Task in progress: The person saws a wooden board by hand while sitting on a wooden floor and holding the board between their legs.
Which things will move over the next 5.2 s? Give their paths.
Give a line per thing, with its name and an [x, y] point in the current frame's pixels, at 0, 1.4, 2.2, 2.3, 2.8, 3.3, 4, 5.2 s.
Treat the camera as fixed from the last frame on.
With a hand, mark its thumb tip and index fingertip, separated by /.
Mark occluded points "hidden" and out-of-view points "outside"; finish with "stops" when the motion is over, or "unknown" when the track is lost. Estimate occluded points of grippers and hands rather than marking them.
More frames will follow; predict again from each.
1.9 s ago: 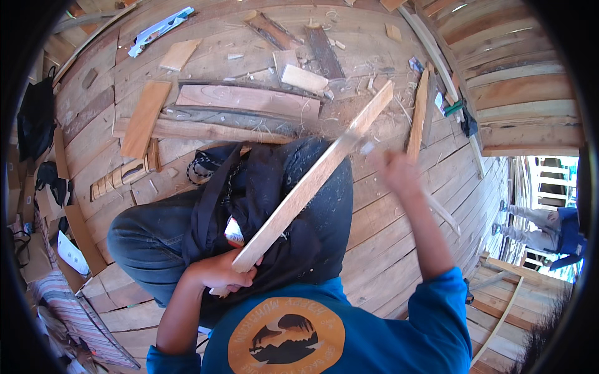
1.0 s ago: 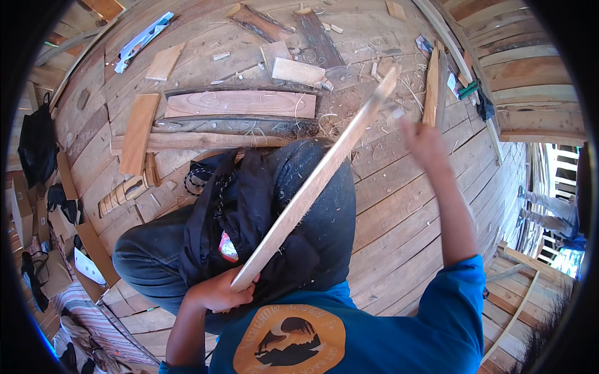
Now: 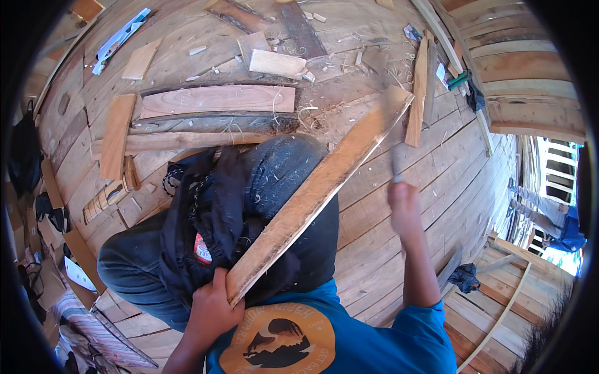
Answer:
long narrow wooden board: [318, 191] [311, 190] [285, 190] [285, 194] [280, 192] [282, 185] [278, 182] [276, 189]
hand saw with long wooden handle: [397, 178] [438, 157] [339, 177] [341, 179] [316, 200] [327, 194] [320, 181] [327, 153]
left hand: [239, 298]/[226, 276] [246, 289]/[227, 272] [241, 281]/[221, 255] [239, 285]/[224, 258] [236, 285]/[232, 278] [245, 279]/[241, 273] [243, 281]/[243, 270] [244, 284]/[245, 272]
right hand: [393, 183]/[391, 201] [432, 160]/[427, 185] [333, 188]/[337, 204] [335, 188]/[338, 204] [314, 209]/[325, 215] [327, 209]/[358, 212] [319, 203]/[352, 205] [330, 163]/[363, 170]

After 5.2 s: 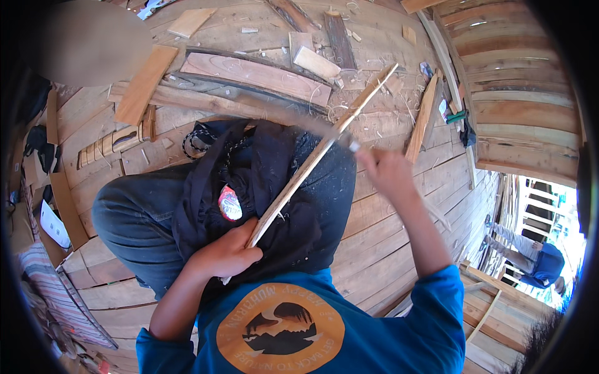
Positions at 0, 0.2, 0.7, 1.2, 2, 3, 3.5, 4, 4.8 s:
long narrow wooden board: [311, 163] [309, 163] [308, 163] [311, 164] [307, 165] [300, 160] [324, 179] [324, 187] [326, 181]
hand saw with long wooden handle: [354, 146] [359, 140] [365, 121] [386, 106] [370, 126] [356, 127] [417, 130] [410, 166] [399, 169]
left hand: [259, 251]/[261, 239] [257, 253]/[259, 241] [252, 260]/[256, 247] [243, 269]/[250, 254] [238, 277]/[245, 261] [230, 282]/[238, 264] [228, 290]/[235, 275] [226, 285]/[230, 268] [248, 279]/[235, 258]
right hand: [358, 152]/[378, 167] [362, 143]/[379, 162] [365, 132]/[385, 146] [383, 117]/[399, 138] [383, 121]/[397, 136] [375, 119]/[393, 136] [416, 137]/[412, 155] [414, 168]/[408, 189] [395, 176]/[384, 187]

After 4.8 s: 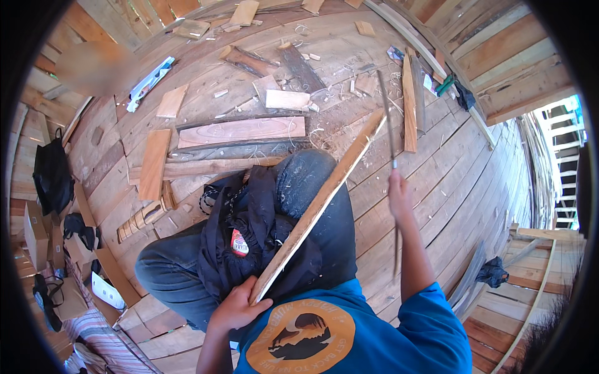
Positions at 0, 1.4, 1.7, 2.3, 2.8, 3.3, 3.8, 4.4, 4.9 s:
long narrow wooden board: [321, 201] [296, 184] [300, 180] [308, 188] [305, 193] stops
hand saw with long wooden handle: [394, 164] [372, 151] [364, 162] [352, 176] [379, 142] [368, 141] [374, 126] [406, 111] [382, 155]
left hand: [272, 302]/[260, 288] [246, 280]/[237, 252] [244, 280]/[238, 253] [252, 292]/[244, 261] [252, 292]/[247, 266] [252, 293]/[245, 260] [251, 295]/[244, 261] [250, 297]/[244, 265] [252, 293]/[245, 268]
right hand: [391, 171]/[388, 186] [369, 157]/[377, 170] [363, 169]/[377, 173] [357, 179]/[370, 179] [373, 152]/[387, 160] [367, 147]/[380, 155] [373, 132]/[386, 140] [402, 116]/[411, 129] [383, 157]/[386, 174]

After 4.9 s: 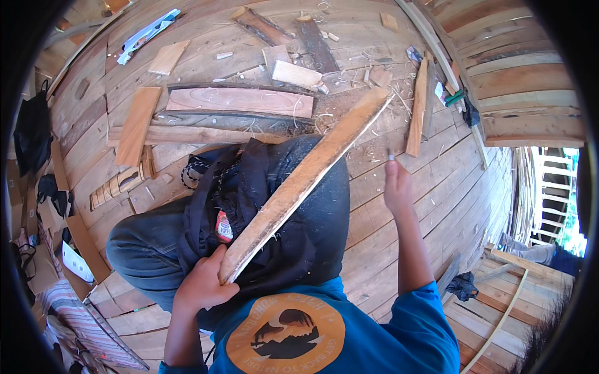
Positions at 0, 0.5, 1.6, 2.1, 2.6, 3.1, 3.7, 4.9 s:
long narrow wooden board: [303, 181] [299, 179] [332, 220] [318, 195] [317, 194] [318, 193] [321, 197] [303, 173]
hand saw with long wooden handle: [390, 156] [392, 123] [421, 147] [398, 162] [409, 147] [416, 138] [411, 171] [333, 196]
left hand: [234, 285]/[227, 255] [233, 287]/[228, 255] [237, 295]/[234, 274] [230, 290]/[234, 270] [232, 294]/[242, 269] [230, 296]/[240, 274] [243, 298]/[231, 277] [241, 275]/[239, 263]
right hand: [392, 159]/[390, 175] [389, 131]/[391, 145] [413, 167]/[400, 176] [408, 166]/[401, 180] [406, 153]/[405, 163] [417, 142]/[416, 153] [390, 176]/[395, 185] [343, 218]/[363, 225]

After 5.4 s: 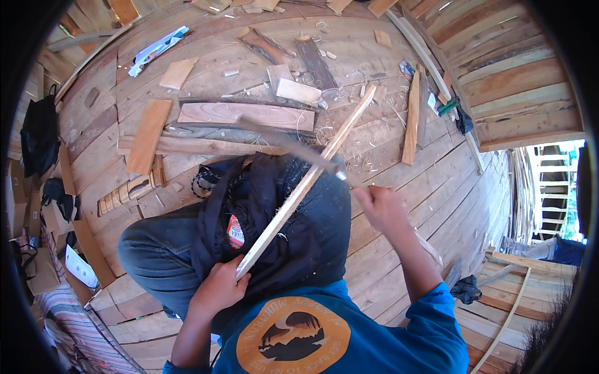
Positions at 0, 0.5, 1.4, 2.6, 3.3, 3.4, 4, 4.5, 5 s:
long narrow wooden board: [308, 180] [311, 183] [312, 189] [306, 187] [317, 195] [316, 195] [311, 193] [308, 197] [305, 204]
hand saw with long wooden handle: [341, 175] [370, 145] [328, 198] [348, 168] [417, 156] [418, 168] [380, 179] [394, 161] [378, 175]
left hand: [249, 276]/[248, 263] [251, 276]/[249, 265] [254, 290]/[245, 264] [252, 290]/[245, 265] [244, 288]/[239, 262] [239, 285]/[236, 259] [233, 276]/[230, 257] [234, 276]/[229, 254] [244, 281]/[231, 260]
right hand: [352, 190]/[370, 203] [377, 163]/[390, 183] [352, 198]/[375, 206] [365, 173]/[380, 184] [399, 175]/[399, 181] [393, 183]/[397, 187] [398, 196]/[396, 182] [397, 190]/[398, 173] [376, 204]/[383, 188]

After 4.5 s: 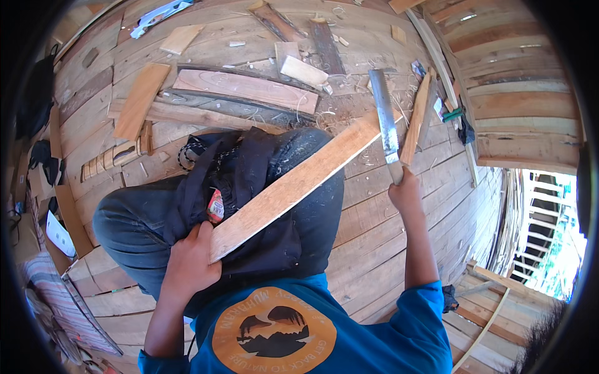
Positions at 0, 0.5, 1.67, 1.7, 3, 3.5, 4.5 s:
long narrow wooden board: [299, 182] [295, 189] [295, 166] [295, 166] [288, 164] [292, 160] [291, 159]
hand saw with long wooden handle: [392, 158] [374, 169] [288, 212] [279, 215] [301, 195] [299, 197] [306, 178]
left hand: [211, 257]/[209, 233] [221, 264]/[210, 241] [225, 248]/[228, 229] [227, 248]/[230, 230] [250, 249]/[247, 235] [251, 252]/[245, 238] [249, 253]/[243, 241]
right hand: [391, 187]/[395, 170] [367, 198]/[377, 183] [289, 220]/[300, 221] [282, 224]/[295, 225] [297, 213]/[325, 214] [302, 207]/[329, 208] [302, 197]/[330, 197]

